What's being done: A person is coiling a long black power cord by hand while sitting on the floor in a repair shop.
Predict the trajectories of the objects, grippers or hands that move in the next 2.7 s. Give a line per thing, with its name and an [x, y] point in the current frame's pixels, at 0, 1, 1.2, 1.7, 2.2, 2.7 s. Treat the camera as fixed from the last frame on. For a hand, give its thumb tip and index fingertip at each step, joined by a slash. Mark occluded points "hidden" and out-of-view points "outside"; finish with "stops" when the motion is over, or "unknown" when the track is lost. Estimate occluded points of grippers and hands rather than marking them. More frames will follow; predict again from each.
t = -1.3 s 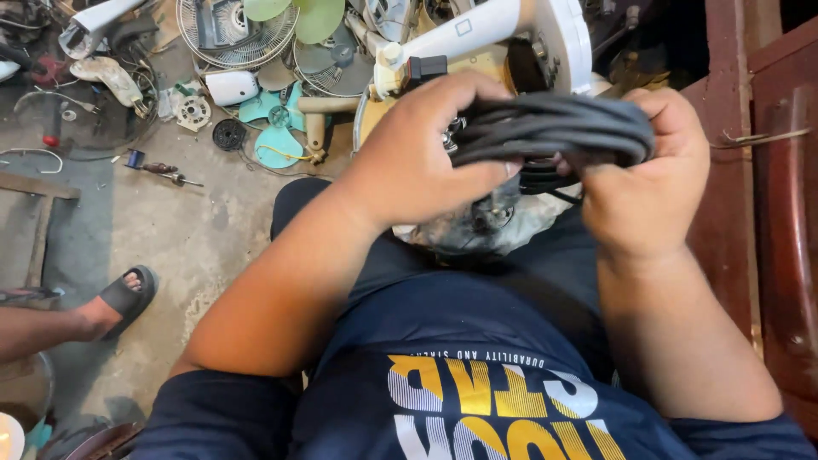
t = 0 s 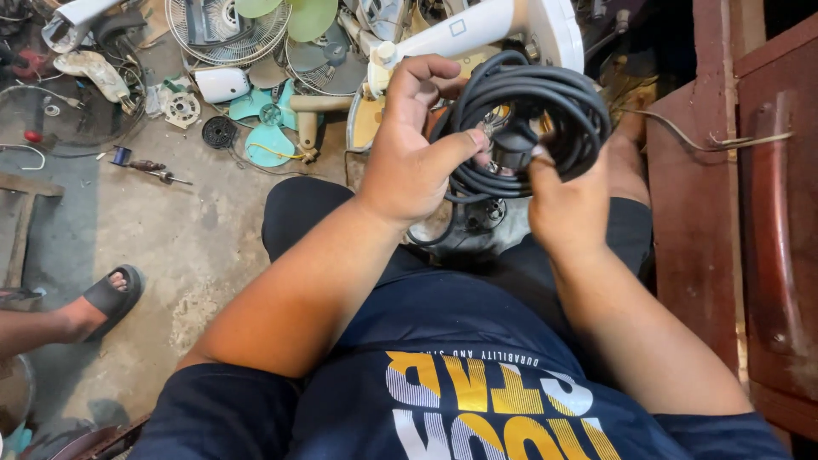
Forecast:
coiled black power cord: [521, 128] [531, 136] [523, 163] [494, 157] [508, 159] [488, 174]
left hand: [473, 143]/[458, 75] [483, 140]/[486, 98] [479, 169]/[510, 127] [465, 162]/[456, 137] [485, 181]/[461, 121] [467, 187]/[462, 150]
right hand: [544, 158]/[559, 128] [555, 140]/[597, 89] [535, 156]/[539, 96] [513, 165]/[526, 113] [534, 165]/[540, 134] [501, 183]/[516, 156]

